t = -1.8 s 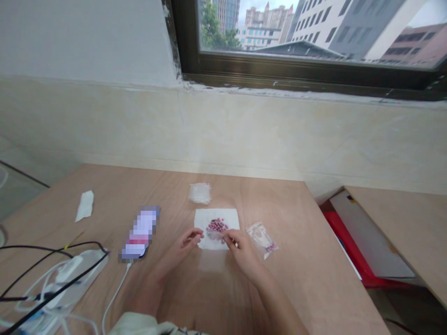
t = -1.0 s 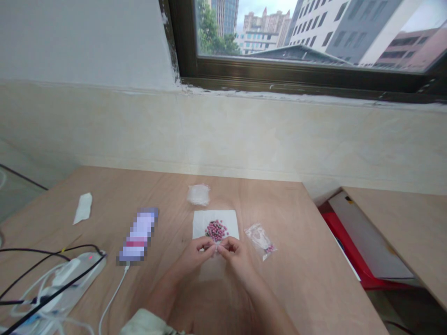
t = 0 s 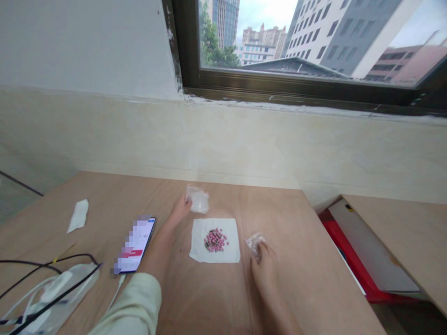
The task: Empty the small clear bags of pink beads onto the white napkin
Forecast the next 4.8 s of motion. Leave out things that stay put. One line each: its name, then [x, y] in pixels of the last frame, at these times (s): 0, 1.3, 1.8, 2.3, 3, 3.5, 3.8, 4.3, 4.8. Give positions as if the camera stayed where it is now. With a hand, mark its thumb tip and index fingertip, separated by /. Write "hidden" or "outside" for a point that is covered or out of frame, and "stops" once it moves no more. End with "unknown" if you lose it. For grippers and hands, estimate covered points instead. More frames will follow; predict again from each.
small clear zip bag: [256, 245] [216, 252] [216, 262] [218, 264] [216, 262] [196, 251] [195, 251] [196, 249] [200, 248]
left hand: [193, 200]/[192, 200] [220, 268]/[210, 270] [220, 266]/[217, 272] [217, 263]/[214, 271] [202, 256]/[206, 251] [188, 251]/[183, 253] [185, 253]/[183, 253] [188, 249]/[184, 251] [192, 247]/[187, 250]
right hand: [255, 254]/[256, 243] [215, 259]/[221, 270] [218, 259]/[222, 268] [219, 263]/[224, 271] [217, 255]/[213, 254] [209, 252]/[212, 255] [209, 250]/[213, 253] stops

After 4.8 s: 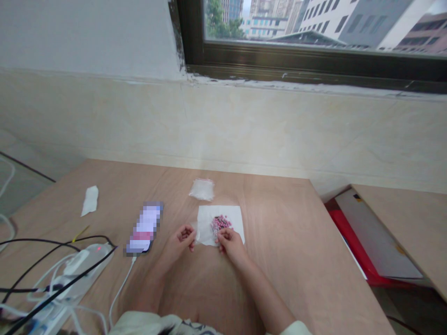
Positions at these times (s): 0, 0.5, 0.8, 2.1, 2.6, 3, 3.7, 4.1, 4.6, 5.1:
small clear zip bag: [206, 233] [214, 250] [219, 250] [222, 250] [222, 243] [203, 191] stops
left hand: [198, 232]/[193, 234] [206, 233]/[209, 234] [213, 236]/[213, 242] [218, 236]/[214, 244] [215, 235]/[216, 235] [200, 199]/[200, 192] [191, 227]/[191, 230] [195, 243]/[197, 246] stops
right hand: [216, 233]/[218, 236] [225, 235]/[220, 234] [228, 236]/[229, 239] [230, 236]/[234, 244] [228, 233]/[230, 241] [243, 222]/[240, 225] [264, 228]/[261, 232] stops

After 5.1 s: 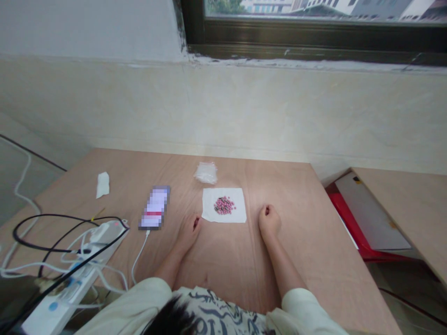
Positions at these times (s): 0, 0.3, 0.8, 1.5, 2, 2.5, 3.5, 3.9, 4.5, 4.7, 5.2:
small clear zip bag: [206, 172] [206, 172] [206, 172] [206, 172] [206, 172] [206, 172] [204, 169] [224, 212] [220, 215] [221, 219] [217, 222]
left hand: [201, 220]/[203, 223] [202, 217]/[202, 222] [205, 214]/[203, 218] [205, 215]/[203, 218] [203, 214]/[203, 219] [198, 182]/[202, 175] [198, 169]/[201, 168] [223, 224]/[228, 216] [218, 221]/[215, 227] [219, 224]/[214, 230] [212, 222]/[224, 210]
right hand: [266, 207]/[262, 211] [265, 207]/[262, 212] [265, 207]/[262, 212] [245, 215]/[249, 218] [252, 216]/[250, 221] [250, 215]/[250, 222] [253, 209]/[248, 213] [233, 213]/[229, 216] [226, 221]/[227, 223] [223, 222]/[225, 231] [223, 224]/[225, 229]

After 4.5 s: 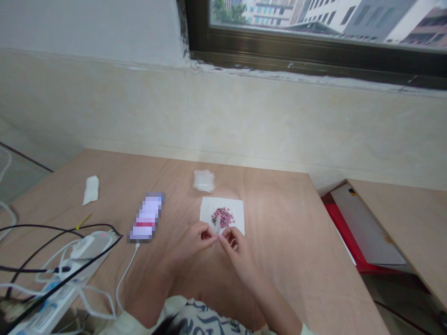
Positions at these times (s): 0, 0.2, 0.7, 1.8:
left hand: [216, 237]/[212, 243] [216, 240]/[211, 247] [210, 238]/[222, 224] [216, 231]/[218, 215]
right hand: [224, 237]/[225, 239] [221, 238]/[222, 248] [221, 240]/[223, 246] [232, 218]/[232, 216]

